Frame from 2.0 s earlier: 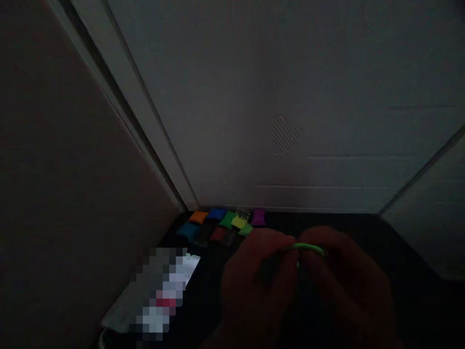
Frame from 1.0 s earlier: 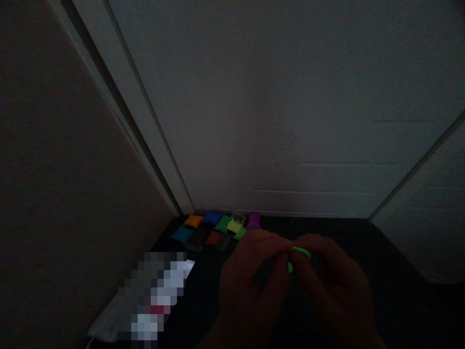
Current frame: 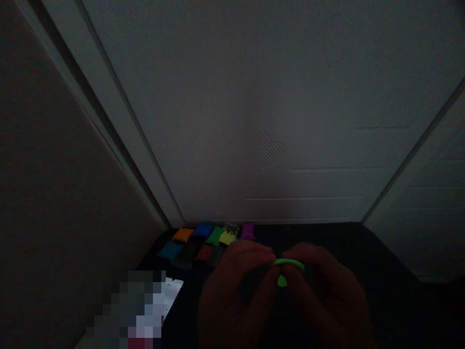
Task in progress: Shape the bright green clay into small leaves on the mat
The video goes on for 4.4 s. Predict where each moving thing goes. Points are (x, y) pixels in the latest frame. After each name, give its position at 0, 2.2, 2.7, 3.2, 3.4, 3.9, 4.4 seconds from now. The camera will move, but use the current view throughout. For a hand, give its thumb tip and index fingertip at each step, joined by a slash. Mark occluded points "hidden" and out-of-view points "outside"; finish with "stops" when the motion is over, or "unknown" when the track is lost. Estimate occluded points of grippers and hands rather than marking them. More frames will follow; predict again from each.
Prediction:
flattened bright green clay piece: (288, 263) (286, 294) (294, 265) (291, 303) (286, 304) (290, 287) (284, 279)
right hand: (288, 271)/(283, 264) (316, 314)/(284, 290) (297, 287)/(300, 275) (312, 324)/(297, 316) (308, 330)/(296, 315) (296, 303)/(293, 299) (292, 294)/(291, 287)

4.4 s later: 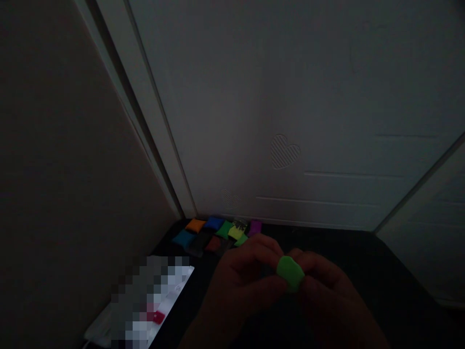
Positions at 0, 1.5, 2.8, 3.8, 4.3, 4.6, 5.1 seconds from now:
flattened bright green clay piece: (290, 272) (295, 273) (290, 249) (291, 248) (289, 247) (288, 249) (289, 245)
left hand: (290, 284)/(288, 275) (290, 286)/(291, 278) (284, 268)/(288, 260) (282, 263)/(287, 258) (286, 267)/(287, 260) (289, 269)/(290, 261) (285, 269)/(278, 235)
right hand: (296, 286)/(296, 280) (306, 284)/(302, 277) (301, 253)/(295, 255) (302, 253)/(293, 249) (300, 253)/(293, 251) (299, 254)/(291, 251) (296, 272)/(302, 247)

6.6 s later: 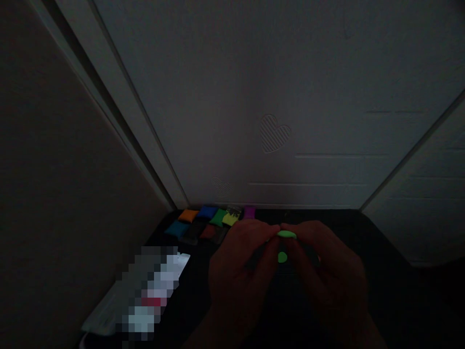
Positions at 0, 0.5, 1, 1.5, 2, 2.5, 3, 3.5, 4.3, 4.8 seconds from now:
left hand: (271, 245)/(279, 232) (274, 248)/(280, 235) (278, 246)/(281, 233) (279, 245)/(277, 222) (274, 246)/(278, 225) (273, 245)/(270, 220) (272, 246)/(269, 225) (274, 247)/(270, 225) (273, 250)/(273, 230) (274, 250)/(274, 231)
right hand: (286, 247)/(280, 231) (286, 250)/(281, 229) (292, 244)/(291, 228) (293, 243)/(294, 229) (289, 242)/(285, 233) (285, 243)/(284, 228) (286, 243)/(286, 232) (285, 243)/(287, 230) (287, 243)/(287, 230) (292, 245)/(293, 232)

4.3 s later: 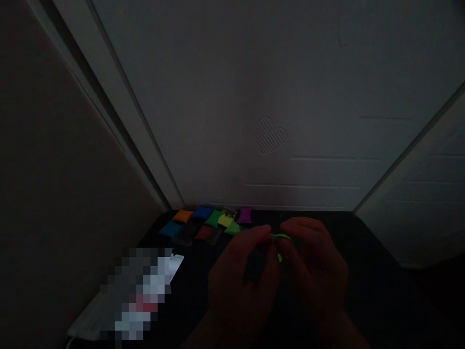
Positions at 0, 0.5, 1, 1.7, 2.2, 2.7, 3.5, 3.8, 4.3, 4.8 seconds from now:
left hand: (269, 251)/(269, 232) (270, 252)/(269, 233) (271, 252)/(271, 231) (271, 251)/(270, 229) (272, 248)/(274, 235) (271, 247)/(272, 236) (271, 243)/(274, 230) (269, 244)/(274, 235) (270, 245)/(274, 236) (272, 247)/(277, 236)
right hand: (282, 244)/(282, 232) (287, 247)/(288, 234) (286, 246)/(287, 233) (284, 245)/(284, 234) (285, 247)/(285, 234) (286, 243)/(291, 228) (284, 242)/(284, 234) (284, 243)/(287, 231) (285, 242)/(285, 233) (285, 246)/(285, 236)

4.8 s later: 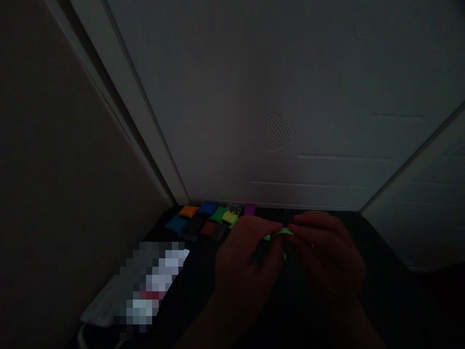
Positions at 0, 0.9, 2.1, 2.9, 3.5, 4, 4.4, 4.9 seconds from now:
left hand: (278, 241)/(283, 231) (274, 242)/(279, 226) (275, 244)/(284, 221) (277, 246)/(282, 217) (273, 237)/(254, 198) (278, 237)/(262, 199) (281, 237)/(256, 199) (282, 240)/(279, 213)

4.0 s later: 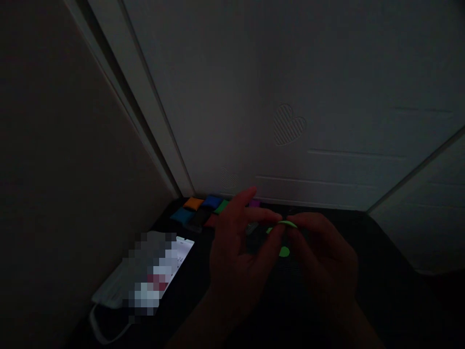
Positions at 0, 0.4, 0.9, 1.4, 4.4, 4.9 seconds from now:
left hand: (278, 229)/(262, 191) (280, 229)/(256, 191) (281, 232)/(279, 206) (281, 231)/(275, 202) unknown

